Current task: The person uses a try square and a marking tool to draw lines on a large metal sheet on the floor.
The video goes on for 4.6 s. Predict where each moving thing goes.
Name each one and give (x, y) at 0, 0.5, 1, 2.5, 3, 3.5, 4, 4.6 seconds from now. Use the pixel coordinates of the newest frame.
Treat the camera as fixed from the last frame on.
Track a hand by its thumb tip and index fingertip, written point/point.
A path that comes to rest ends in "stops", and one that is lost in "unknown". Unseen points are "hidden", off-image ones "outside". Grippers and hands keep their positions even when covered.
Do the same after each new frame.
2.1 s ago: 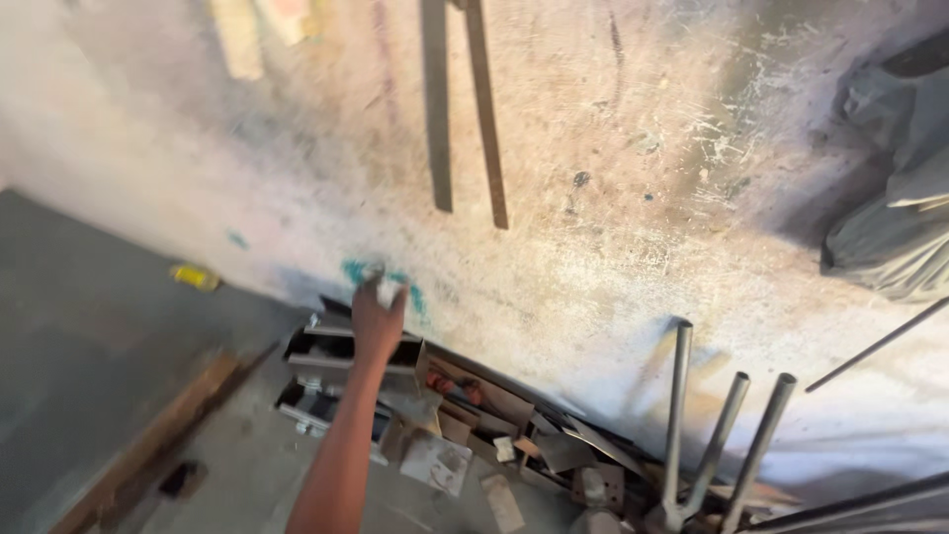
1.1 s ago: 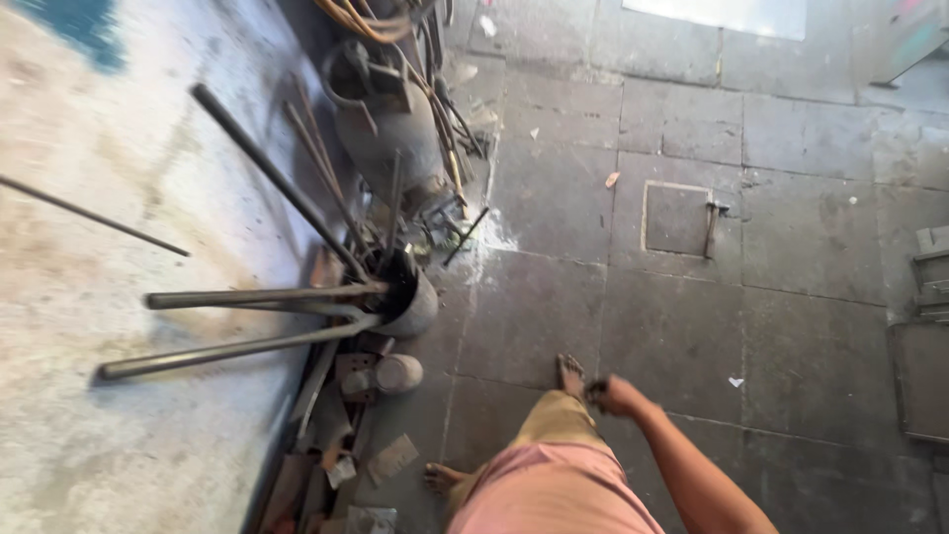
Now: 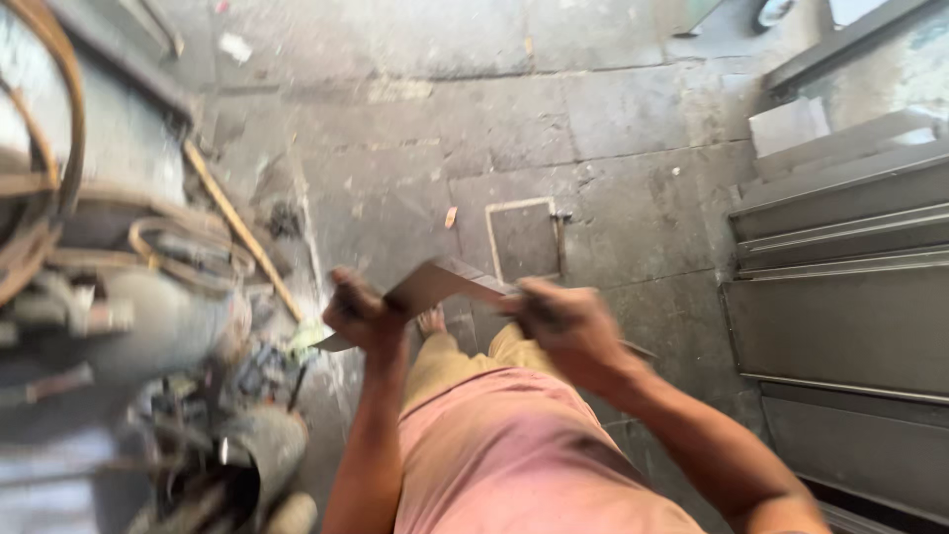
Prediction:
steel L-shaped try square: (433, 279) (659, 107) (572, 47) outside outside outside (469, 10) (455, 16)
small yellow marking tool: hidden (529, 42) (529, 42) (524, 65) (538, 28) outside stops
left hand: (341, 272)/(366, 294) (281, 182)/(280, 217) (374, 86)/(356, 102) outside outside outside outside outside
right hand: (523, 302)/(519, 307) (791, 70)/(757, 97) outside (519, 70)/(530, 94) (536, 39)/(539, 42) (404, 8)/(409, 15) (403, 15)/(407, 24) (399, 3)/(410, 11)

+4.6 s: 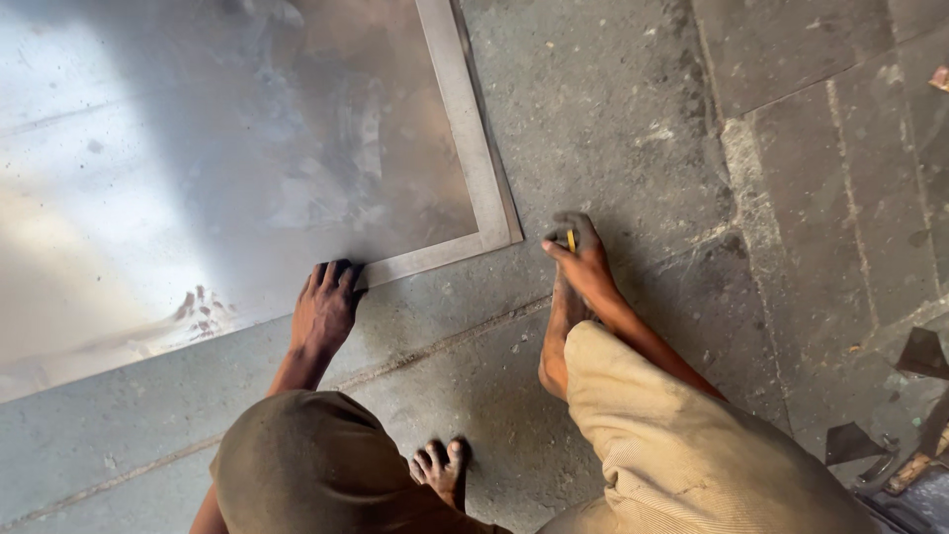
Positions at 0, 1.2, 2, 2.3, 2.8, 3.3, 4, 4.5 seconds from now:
small yellow marking tool: (571, 240) hidden hidden hidden hidden hidden hidden (534, 207)
left hand: (366, 288)/(357, 261) (351, 296)/(352, 263) (358, 296)/(356, 260) (358, 299)/(354, 260) (356, 299)/(357, 259) (358, 295)/(360, 257) (354, 296)/(357, 262) (349, 271)/(342, 227)
right hand: (540, 239)/(546, 212) (488, 245)/(457, 229) (491, 242)/(457, 228) (489, 242)/(458, 229) (495, 244)/(460, 229) (501, 245)/(467, 229) (492, 241)/(461, 227) (527, 218)/(521, 193)

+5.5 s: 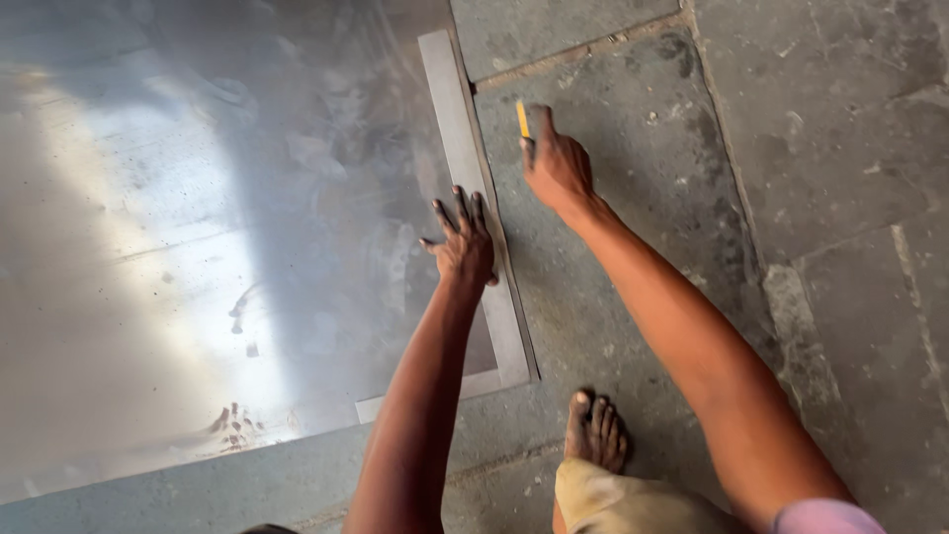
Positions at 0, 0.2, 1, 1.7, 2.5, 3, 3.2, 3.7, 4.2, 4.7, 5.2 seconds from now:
steel L-shaped try square: (469, 185) (467, 182) (472, 178) (470, 188) (503, 303) (447, 271) (387, 248) (385, 242) (385, 268) (411, 296) (412, 301)
small yellow marking tool: (523, 122) (471, 66) (463, 57) (457, 50) (514, 271) (584, 381) (610, 397) (611, 363) (612, 332) (613, 304) (597, 323)
left hand: (496, 286)/(474, 194) (497, 291)/(475, 201) (497, 287)/(478, 197) (487, 273)/(478, 210) (501, 282)/(478, 188) (456, 273)/(421, 175) (378, 286)/(350, 265) (386, 418)/(363, 399) (346, 291)/(320, 235) (354, 323)/(339, 298) (346, 333)/(341, 321)
right hand: (514, 132)/(528, 92) (462, 78)/(463, 21) (548, 380)/(537, 340) (448, 65)/(439, 14) (509, 282)/(499, 241) (575, 396)/(586, 366) (609, 415)/(612, 369) (474, 385)/(466, 344) (503, 306)/(498, 300) (599, 298)/(600, 281) (587, 314)/(589, 300)

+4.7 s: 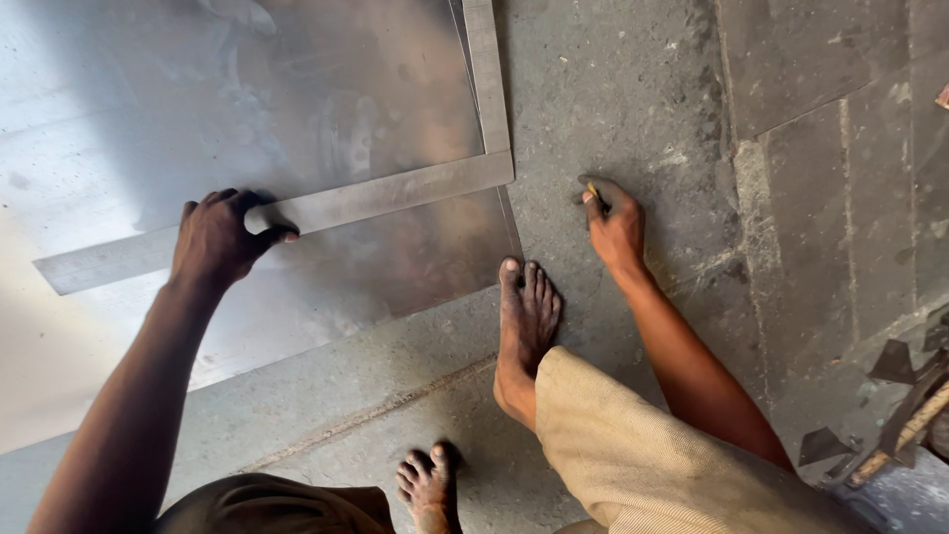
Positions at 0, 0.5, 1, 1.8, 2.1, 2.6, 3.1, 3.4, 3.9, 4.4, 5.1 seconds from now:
steel L-shaped try square: (363, 200) (364, 207) (367, 208) (371, 207) (367, 208) (369, 206) (366, 204) (337, 214) (339, 217) (334, 218) (343, 217)
small yellow marking tool: (592, 191) (576, 212) (541, 198) (491, 197) (501, 246) (492, 197) (492, 235) (539, 218) (540, 218) (432, 230) (376, 234)
left hand: (305, 231)/(280, 203) (295, 245)/(286, 232) (299, 243)/(289, 232) (301, 244)/(288, 232) (304, 240)/(291, 221) (304, 245)/(290, 229) (305, 240)/(291, 218) (268, 251)/(251, 221) (267, 257)/(255, 240) (275, 253)/(248, 232) (283, 256)/(248, 216)
right hand: (578, 186)/(577, 168) (565, 204)/(568, 189) (525, 200)/(530, 185) (491, 199)/(498, 192) (500, 240)/(501, 232) (489, 204)/(497, 191) (488, 241)/(492, 232) (523, 220)/(528, 208) (530, 221)/(535, 208) (428, 236)/(425, 221) (373, 240)/(369, 225)

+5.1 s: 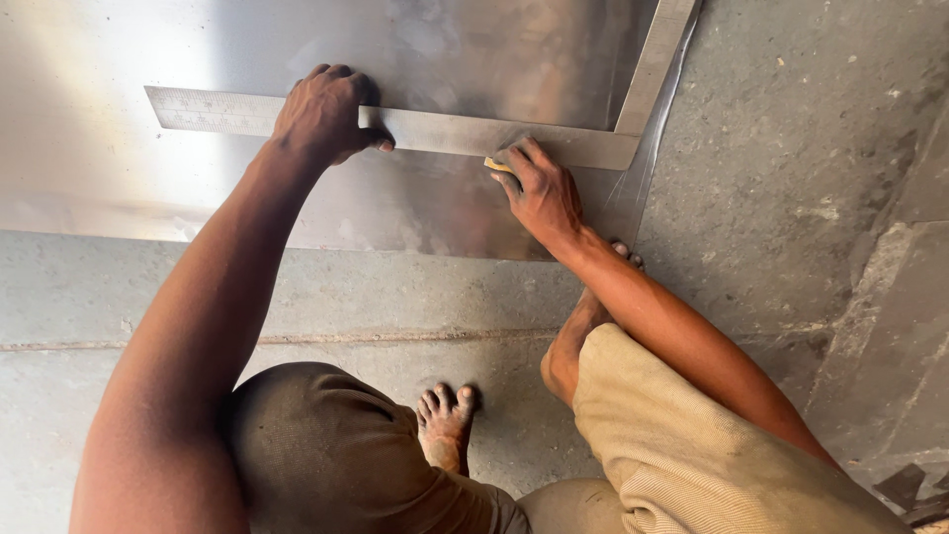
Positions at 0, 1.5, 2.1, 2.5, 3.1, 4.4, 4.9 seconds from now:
small yellow marking tool: (498, 166) (502, 178) (486, 198) (509, 178) (482, 163) (468, 177) (467, 162)
right hand: (492, 171)/(497, 155) (489, 185)/(499, 176) (477, 199)/(482, 195) (492, 181)/(498, 165) (469, 167)/(475, 150) (453, 175)/(456, 155) (452, 163)/(460, 143)

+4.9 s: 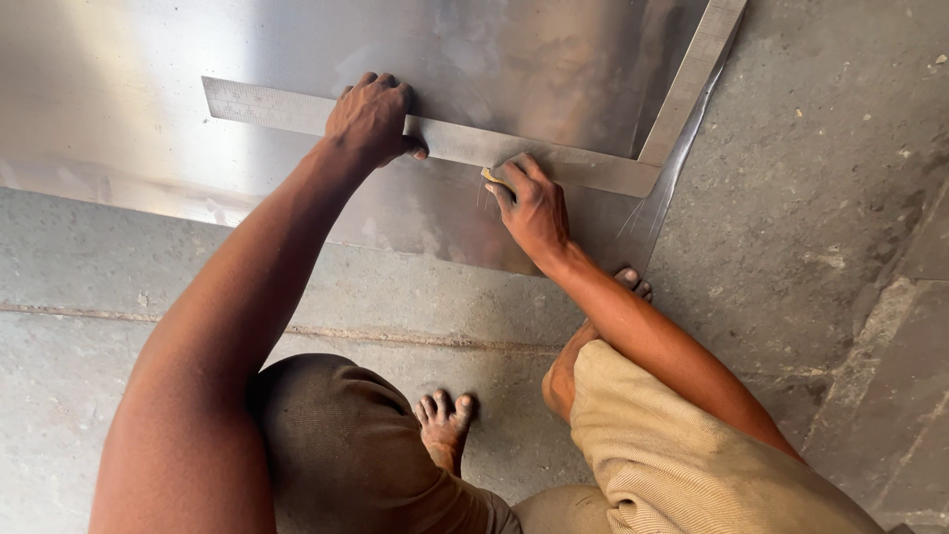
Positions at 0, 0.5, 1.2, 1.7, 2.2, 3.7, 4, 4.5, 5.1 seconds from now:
steel L-shaped try square: (489, 148) (490, 149) (489, 149) (486, 147) (489, 144) outside outside outside outside
small yellow marking tool: (492, 177) (500, 194) (501, 203) (505, 181) (500, 197) (737, 131) (740, 135) (707, 19) (697, 20)
left hand: (432, 162)/(415, 101) (432, 162)/(417, 101) (434, 161)/(415, 101) (434, 161)/(416, 102) (436, 158)/(420, 98) outside outside outside outside
right hand: (478, 176)/(488, 157) (479, 192)/(490, 180) (491, 201)/(495, 192) (488, 172)/(502, 156) (479, 184)/(489, 165) (724, 127)/(738, 108) (726, 132)/(739, 114) (695, 27)/(710, 10) (697, 31)/(703, 24)

